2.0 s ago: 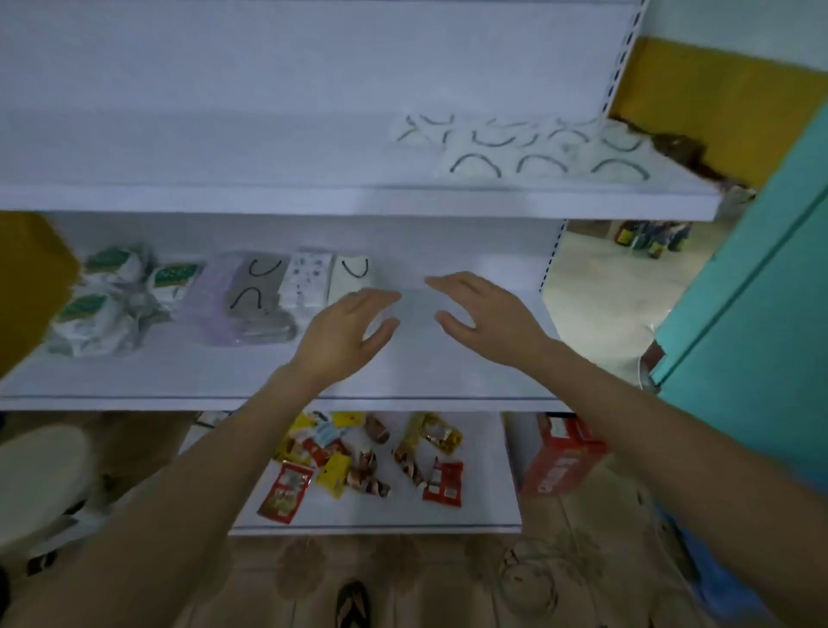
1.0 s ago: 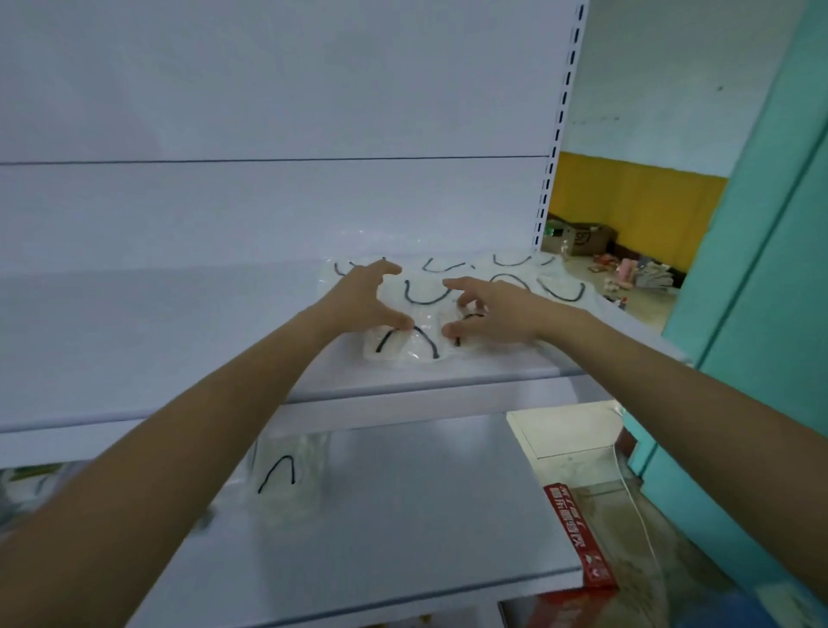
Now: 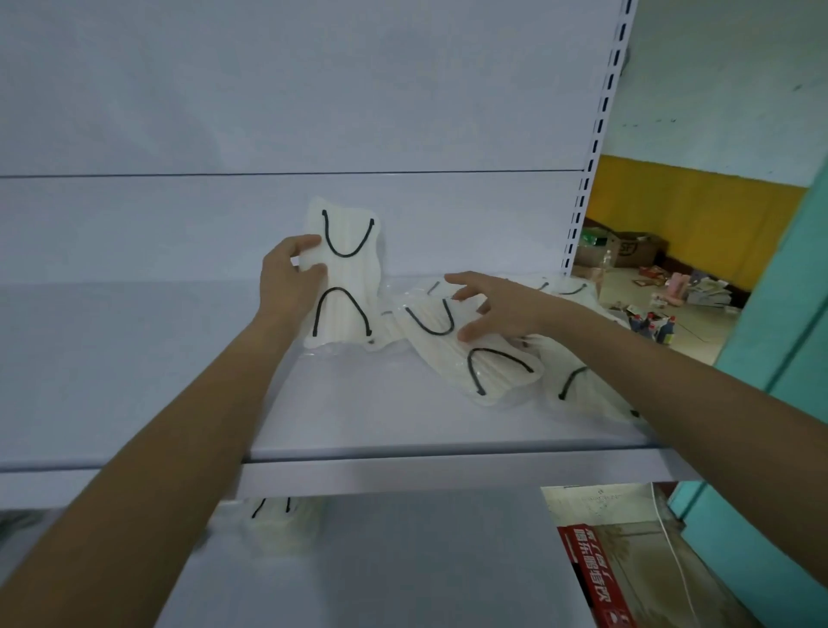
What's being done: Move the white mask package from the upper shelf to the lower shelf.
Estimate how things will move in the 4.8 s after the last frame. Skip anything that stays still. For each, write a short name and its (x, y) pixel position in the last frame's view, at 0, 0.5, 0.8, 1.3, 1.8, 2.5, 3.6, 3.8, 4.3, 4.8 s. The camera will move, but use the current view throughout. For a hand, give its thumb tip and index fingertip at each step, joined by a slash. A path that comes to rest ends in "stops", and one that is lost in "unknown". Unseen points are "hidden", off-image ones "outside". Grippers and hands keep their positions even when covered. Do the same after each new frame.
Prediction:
white mask package with black ear loops: (344, 274) (364, 250) (359, 231) (427, 235) (504, 265) (502, 258) (405, 276) (406, 276) (432, 224) (443, 250)
white mask package with black ear loops: (466, 347) (431, 241) (456, 195) hidden hidden hidden hidden hidden hidden hidden
white mask package with black ear loops: (585, 382) (585, 382) (585, 382) (585, 382) (621, 366) (557, 263) hidden hidden hidden hidden
white mask package with black ear loops: hidden hidden (517, 310) (517, 310) hidden hidden (514, 294) (515, 289) (456, 221) hidden
left hand: (316, 267)/(317, 237) (329, 224)/(324, 195) (327, 209)/(320, 179) (397, 231)/(389, 178) (472, 256)/(470, 216) (483, 235)/(467, 194) (370, 260)/(372, 233) (372, 263)/(372, 235) (409, 228)/(400, 187) (401, 275)/(363, 202)
right hand: (454, 337)/(443, 278) (431, 217)/(431, 176) (475, 173)/(481, 126) (538, 266)/(541, 231) (576, 348)/(600, 307) (543, 230)/(548, 190) (516, 301)/(511, 273) (523, 293)/(515, 272) (455, 254)/(484, 188) (458, 281)/(511, 207)

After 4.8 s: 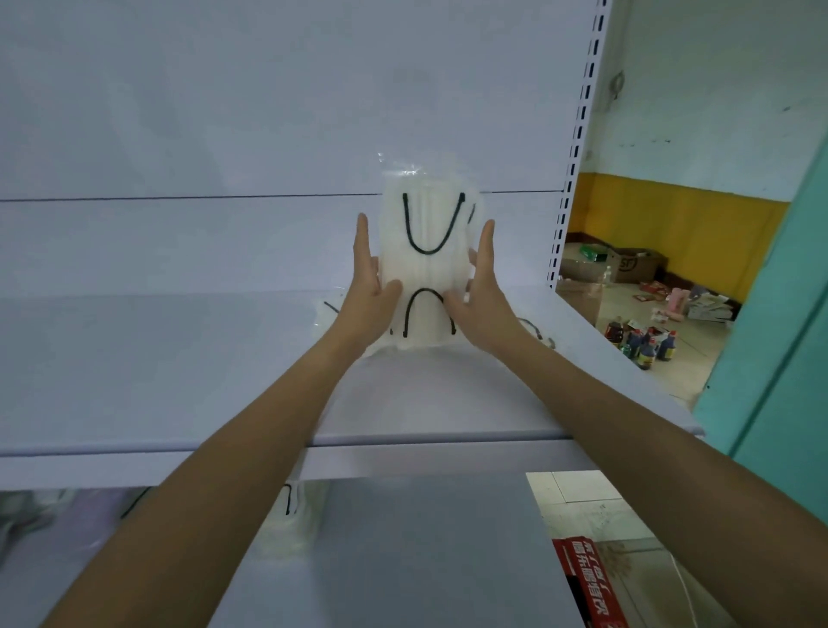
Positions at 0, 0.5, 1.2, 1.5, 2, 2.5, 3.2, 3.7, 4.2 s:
white mask package with black ear loops: (428, 263) (420, 256) (403, 258) (416, 244) (414, 250) (414, 264) (448, 236) (466, 257) (416, 248)
white mask package with black ear loops: (533, 334) (503, 319) (536, 257) (477, 231) hidden hidden hidden hidden hidden
white mask package with black ear loops: hidden hidden (531, 328) (531, 328) (531, 328) (536, 302) (486, 236) hidden hidden
left hand: (392, 285)/(357, 221) (382, 277)/(387, 221) (371, 281)/(378, 235) (398, 246)/(392, 210) (388, 265)/(346, 204) (384, 277)/(395, 244) (426, 247)/(398, 186) (429, 285)/(402, 228) (383, 286)/(366, 220)
right hand: (444, 291)/(490, 224) (501, 322)/(534, 285) (551, 264)/(550, 230) (492, 248)/(496, 211) (509, 307)/(542, 281) (549, 294)/(532, 264) (483, 260)/(515, 195) (492, 290)/(502, 222) (455, 281)/(450, 212)

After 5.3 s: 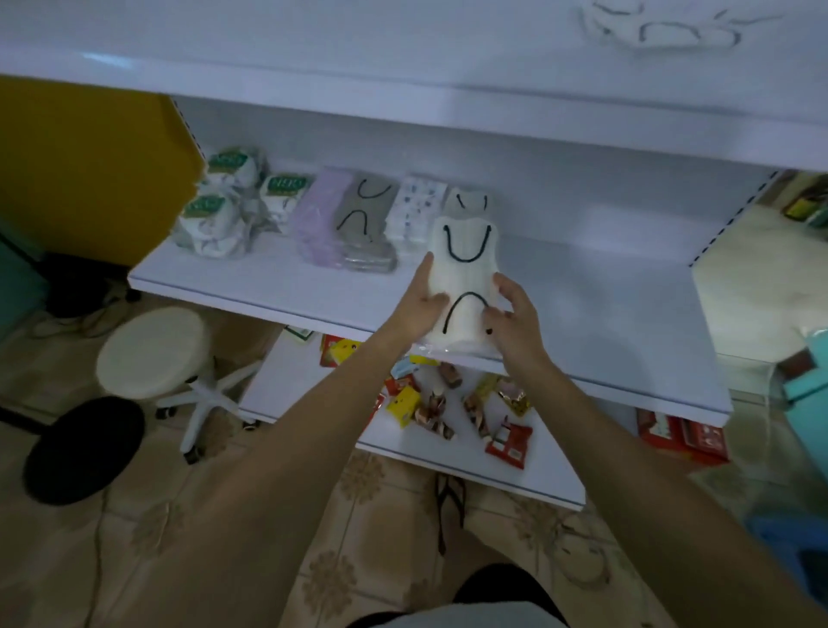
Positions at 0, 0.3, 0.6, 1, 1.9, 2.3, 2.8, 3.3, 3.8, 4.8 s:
white mask package with black ear loops: (462, 282) (474, 218) (466, 219) (467, 219) hidden hidden hidden hidden hidden hidden
white mask package with black ear loops: (653, 26) (653, 26) (653, 26) (653, 26) (653, 26) (653, 26) (638, 34) outside outside outside
white mask package with black ear loops: hidden hidden hidden hidden (739, 16) (739, 16) (739, 16) (739, 16) (739, 16) outside
left hand: (445, 295)/(427, 256) (449, 249)/(439, 229) (443, 246)/(439, 230) (440, 246)/(438, 229) (463, 53)/(489, 13) outside (621, 26)/outside outside outside outside
right hand: (490, 310)/(497, 277) (494, 236)/(504, 212) (478, 239)/(486, 219) (481, 230)/(494, 210) (543, 81)/(541, 20) outside (651, 24)/outside outside (753, 4)/outside outside

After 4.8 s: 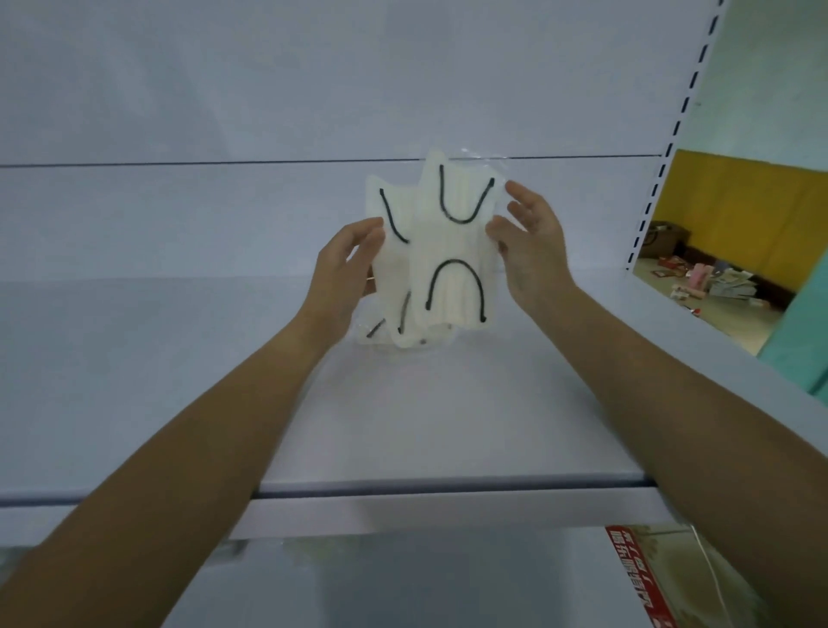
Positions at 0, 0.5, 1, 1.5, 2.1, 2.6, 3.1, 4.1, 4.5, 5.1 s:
white mask package with black ear loops: (395, 259) (340, 255) (334, 252) (408, 222) (407, 221) (376, 194) outside (318, 463) hidden hidden
white mask package with black ear loops: (388, 331) (388, 331) (425, 276) hidden hidden hidden hidden hidden hidden hidden
stack of white mask packages: (317, 528) (317, 528) (317, 528) (317, 528) (317, 528) (317, 528) (317, 528) (317, 528) (314, 477) (319, 475)
left hand: (380, 235)/(386, 225) (303, 261)/(304, 218) (297, 265)/(298, 221) (385, 215)/(370, 184) (366, 243)/(351, 191) (323, 224)/(291, 133) outside (281, 505)/(284, 480) (318, 536)/(311, 492) (303, 557)/(291, 502)
right hand: (487, 226)/(501, 187) (428, 308)/(444, 267) (456, 276)/(431, 236) (445, 239)/(451, 179) (444, 248)/(466, 194) (416, 226)/(422, 177) outside (339, 477)/(349, 445) (344, 478)/(353, 451) (336, 497)/(355, 463)

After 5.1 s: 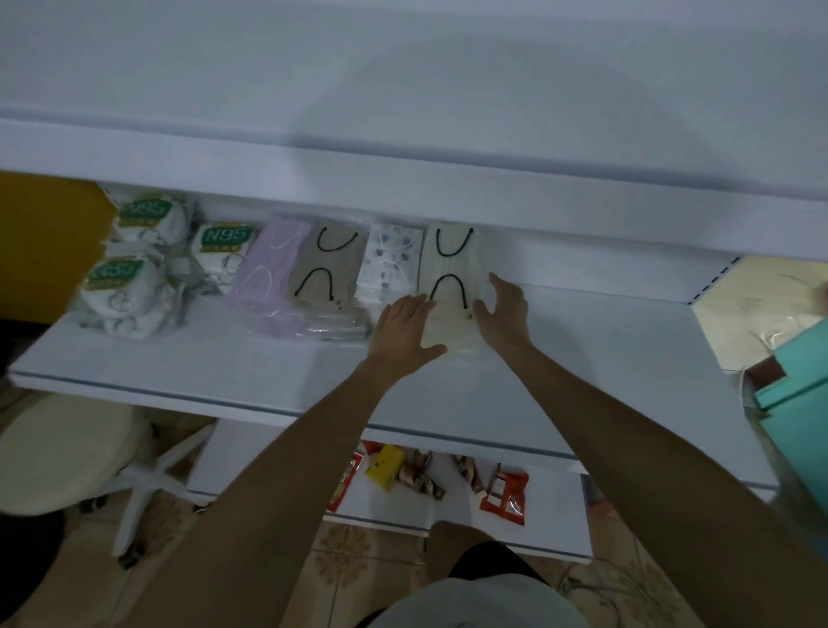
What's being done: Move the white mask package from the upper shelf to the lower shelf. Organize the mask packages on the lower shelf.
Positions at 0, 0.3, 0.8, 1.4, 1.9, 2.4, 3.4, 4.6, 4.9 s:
stack of white mask packages: (450, 282) (450, 282) (450, 282) (450, 282) (452, 279) (484, 301) (540, 351) stops
left hand: (444, 344)/(429, 297) (376, 413)/(362, 366) (364, 466)/(351, 404) (450, 319)/(445, 294) (446, 358)/(443, 318) (510, 363)/(506, 329) (519, 373)/(489, 285) (505, 345)/(501, 278) (506, 357)/(489, 284)
right hand: (479, 299)/(495, 272) (426, 394)/(446, 356) (414, 481)/(453, 437) (469, 315)/(508, 328) (452, 316)/(485, 321) (506, 343)/(520, 318) (588, 368)/(576, 327) (585, 364)/(613, 318) (583, 362)/(618, 326)

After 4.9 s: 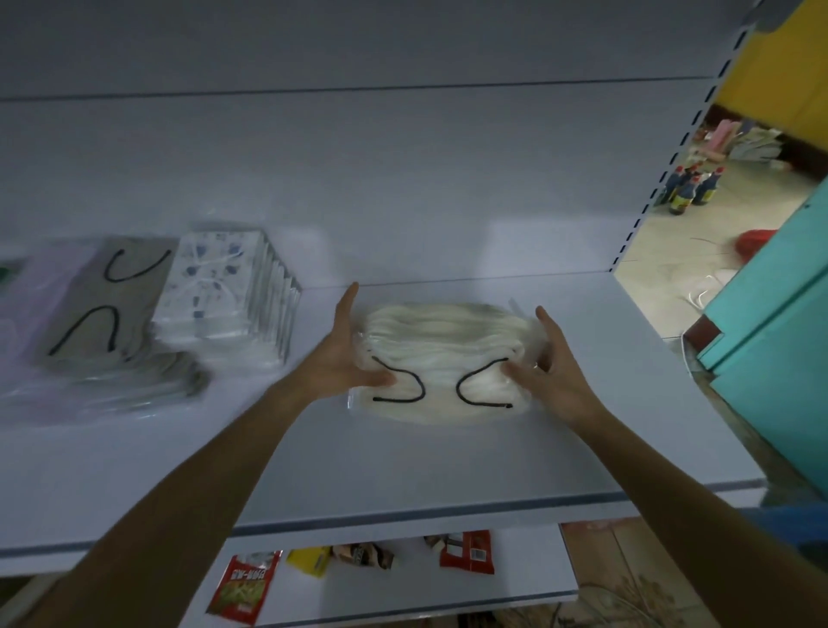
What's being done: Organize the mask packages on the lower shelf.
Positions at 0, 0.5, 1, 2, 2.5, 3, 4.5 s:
stack of white mask packages: (442, 361) (474, 341) (550, 295) (573, 276) (567, 287) (565, 304) (570, 316)
left hand: (394, 380)/(357, 285) (427, 362)/(381, 276) (506, 318)/(460, 252) (539, 293)/(487, 218) (540, 275)/(472, 239) (548, 288)/(501, 248) (583, 284)/(552, 262)
right hand: (495, 365)/(530, 310) (526, 339)/(546, 306) (606, 292)/(619, 265) (620, 262)/(626, 257) (631, 252)/(625, 256) (617, 277)/(624, 264) (595, 279)/(588, 245)

